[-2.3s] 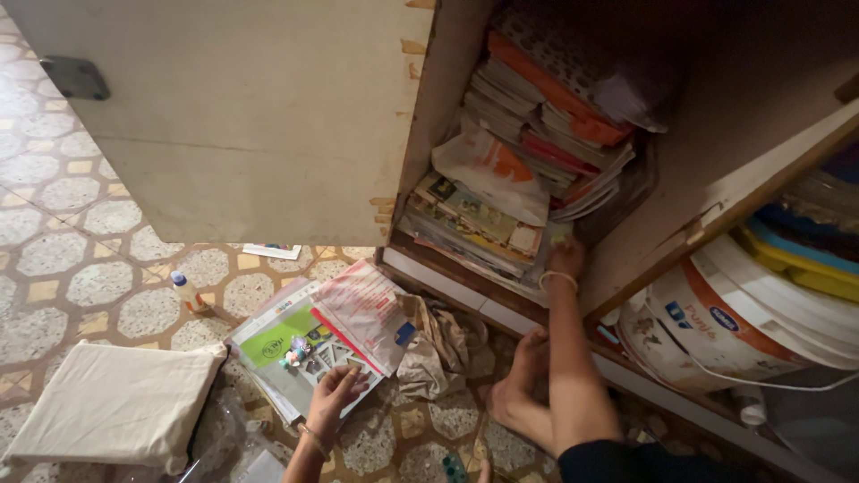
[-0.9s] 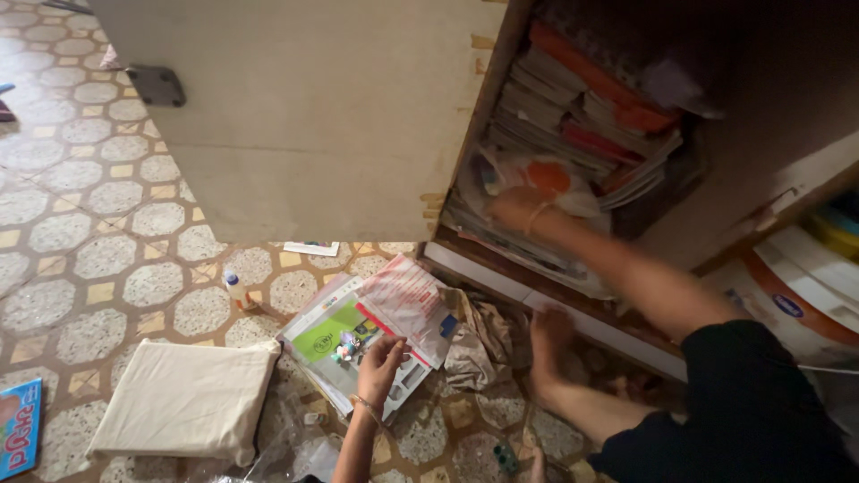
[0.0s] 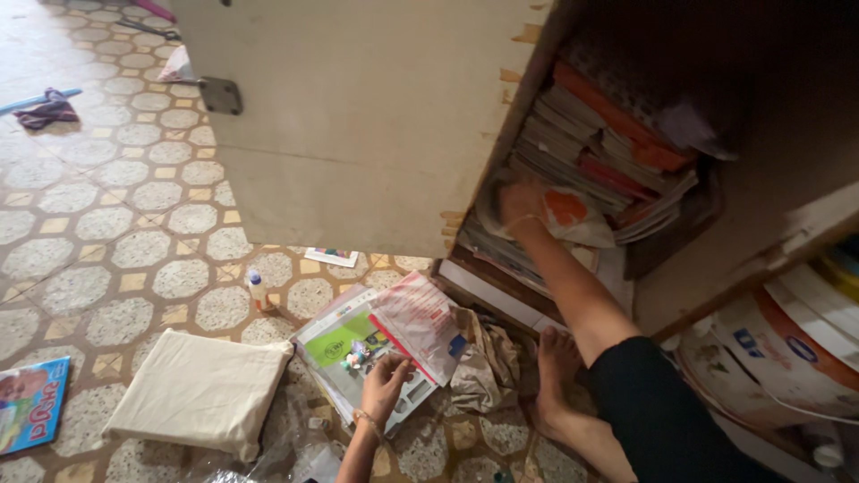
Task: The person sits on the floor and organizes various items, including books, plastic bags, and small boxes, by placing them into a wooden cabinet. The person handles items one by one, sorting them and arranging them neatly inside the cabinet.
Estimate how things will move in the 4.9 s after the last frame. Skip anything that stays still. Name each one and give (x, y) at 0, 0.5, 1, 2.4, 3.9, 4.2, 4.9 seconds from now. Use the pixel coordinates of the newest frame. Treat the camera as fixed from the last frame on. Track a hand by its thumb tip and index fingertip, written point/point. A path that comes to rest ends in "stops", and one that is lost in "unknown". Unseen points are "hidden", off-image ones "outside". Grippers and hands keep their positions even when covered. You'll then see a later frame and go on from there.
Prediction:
colourful picture book: (30, 405) (30, 405) (30, 405) outside (397, 383) (393, 383) (404, 399)
beige dusting rag: (483, 365) (483, 365) (483, 365) (483, 365) (485, 360) (476, 347) (382, 354)
left hand: (406, 363)/(409, 360) (417, 361)/(414, 357) (255, 332)/(247, 329) (102, 431)/(53, 393) (349, 359)/(338, 355) (348, 354)/(339, 353) (342, 349)/(337, 344)
right hand: (508, 198)/(507, 192) (518, 204)/(519, 202) (407, 317)/(398, 304) (228, 430)/(214, 402) (478, 380)/(477, 340) (480, 350)/(485, 330) (365, 361)/(366, 332)

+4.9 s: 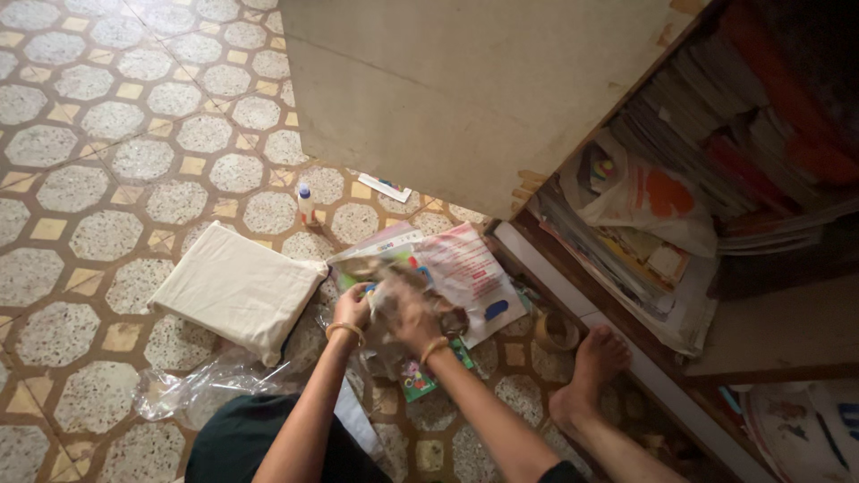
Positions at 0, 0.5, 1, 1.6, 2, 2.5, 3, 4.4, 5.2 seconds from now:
colourful picture book: (423, 365) (410, 305) (412, 323) (403, 303) (379, 281) (383, 280) (388, 280) (479, 312) (643, 350)
beige dusting rag: (409, 306) (426, 347) (452, 340) (511, 311) (420, 321) (404, 291) (428, 309) (452, 386) (452, 386)
left hand: (371, 292)/(367, 285) (370, 294)/(368, 286) (396, 312)/(389, 307) (389, 320)/(400, 310) (361, 286)/(326, 268) (355, 291)/(352, 267) (364, 289)/(351, 271) (406, 350)/(417, 316) (578, 281)/(595, 243)
right hand: (392, 311)/(398, 283) (418, 371)/(420, 345) (465, 331)/(469, 334) (539, 300)/(539, 304) (388, 333)/(404, 302) (371, 292)/(381, 272) (402, 322)/(416, 295) (481, 332)/(484, 309) (589, 345)/(577, 337)

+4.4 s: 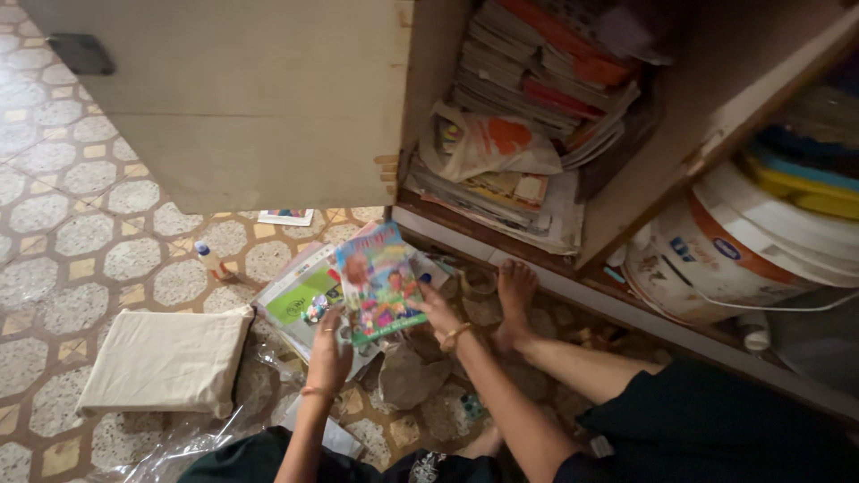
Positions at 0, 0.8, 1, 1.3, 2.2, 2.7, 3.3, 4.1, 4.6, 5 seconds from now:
colourful picture book: (378, 280) (501, 254) (509, 254) (528, 252) (490, 207) (473, 187) hidden hidden hidden hidden
beige dusting rag: (409, 373) (409, 373) (409, 373) hidden hidden hidden hidden (405, 371) (459, 316) (452, 315)
colourful bead keychain: (314, 311) (314, 311) (314, 311) (314, 311) (314, 311) (314, 311) (314, 311) (314, 311) (273, 327) (240, 339)
small stack of books with yellow cover: (491, 192) (491, 192) (523, 185) (502, 181) (475, 154) (480, 164) (471, 169) (498, 182) stops
left hand: (346, 344)/(342, 311) (464, 223)/(462, 187) (511, 195)/(512, 184) (530, 212)/(556, 186) (563, 137)/(555, 132) (535, 172)/(551, 154) (539, 172)/(542, 163) (406, 301)/(398, 273) (322, 311)/(312, 286) (327, 312)/(318, 297)
right hand: (407, 301)/(405, 281) (499, 272)/(488, 270) (497, 273)/(483, 269) (512, 264)/(501, 257) (509, 174)/(499, 172) (500, 183)/(495, 179) (496, 182)/(496, 175) (415, 355)/(407, 334) (475, 287)/(476, 278) (466, 303)/(467, 289)

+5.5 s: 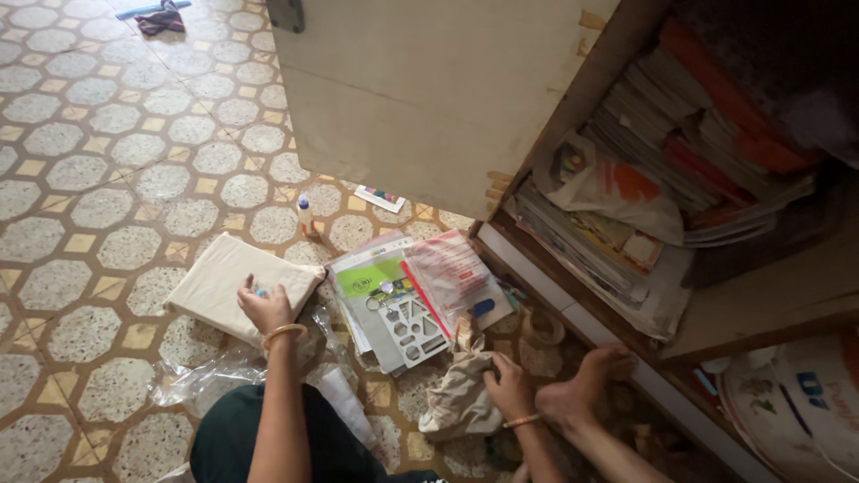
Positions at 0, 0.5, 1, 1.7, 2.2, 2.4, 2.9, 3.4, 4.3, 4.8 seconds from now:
beige dusting rag: (463, 392) (459, 393) (465, 386) (491, 345) (481, 423) stops
white plastic bag with red text and blue logo: (454, 279) (454, 279) (454, 279) (454, 279) (460, 276) (461, 275) (497, 323) (492, 361) (482, 353) (514, 349)
purple charm keychain: (385, 287) (385, 287) (295, 269) (270, 278) stops
left hand: (277, 283)/(250, 274) (375, 301)/(374, 289) (290, 260)/(291, 258) (345, 288)/(334, 275) (392, 292)/(392, 286) (403, 294)/(403, 286) (499, 316)/(496, 283) (459, 332)/(460, 325) (463, 337)/(458, 316) (491, 337)/(497, 322)
right hand: (489, 371)/(487, 355) (482, 377)/(480, 360) (491, 369)/(490, 351) (520, 327)/(523, 311) (455, 334)/(466, 318) (466, 324)/(471, 321) (510, 294)/(515, 290) (547, 342)/(560, 327) (524, 338)/(525, 333) (539, 335)/(533, 328)

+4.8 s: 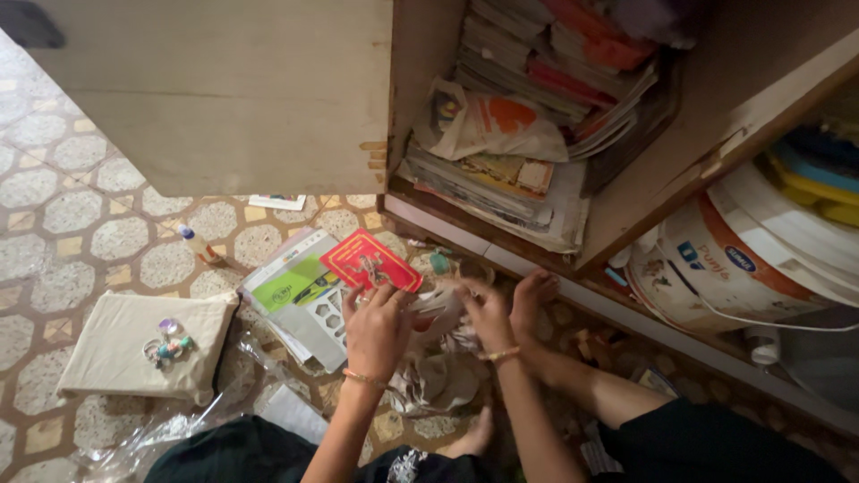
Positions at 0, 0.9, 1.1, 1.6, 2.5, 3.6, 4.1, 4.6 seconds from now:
white plastic bag with red text and blue logo: (432, 315) (439, 336) (491, 294) (666, 180) (623, 156) (611, 155) stops
red booklet: (370, 266) (370, 266) (370, 266) (370, 266) (370, 266) (370, 266) (373, 278) (371, 292)
left hand: (405, 312)/(406, 296) (449, 271)/(428, 241) (499, 224)/(480, 199) (645, 195)/(658, 162) (514, 278)/(517, 266) (277, 330)/(278, 326) (308, 333)/(298, 331) (333, 328)/(316, 315)
right hand: (458, 291)/(452, 287) (471, 291)/(486, 266) (482, 310)/(510, 271) (584, 226)/(617, 219) (598, 184)/(615, 179) (477, 231)/(488, 217) (372, 303)/(393, 264) (379, 301)/(396, 279)

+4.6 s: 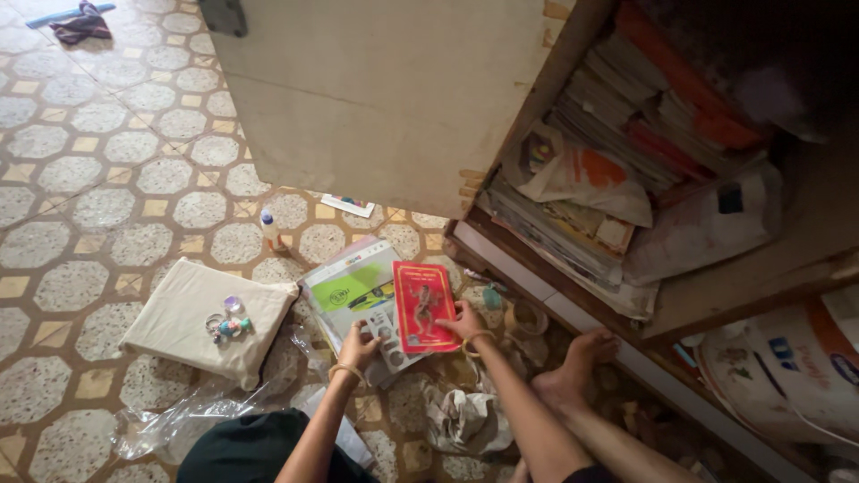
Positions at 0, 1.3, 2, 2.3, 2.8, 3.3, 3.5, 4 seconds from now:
red booklet: (425, 307) (400, 302) (411, 314) (404, 302) (406, 316) (400, 306) (428, 316) (622, 288)
grey shape stencil: (388, 335) (392, 304) (403, 322) (399, 308) (407, 320) (404, 312) (432, 323) (626, 297)
left hand: (382, 335)/(368, 317) (340, 309)/(354, 304) (368, 316)/(371, 303) (363, 314)/(360, 300) (364, 324)/(364, 312) (380, 333)/(386, 331) (408, 343)/(415, 340) (436, 350)/(446, 347)
right hand: (432, 319)/(451, 301) (425, 323)/(414, 308) (435, 316)/(428, 306) (435, 319)/(430, 307) (434, 327)/(439, 329) (459, 347)/(449, 331) (444, 354)/(441, 339) (607, 327)/(620, 312)

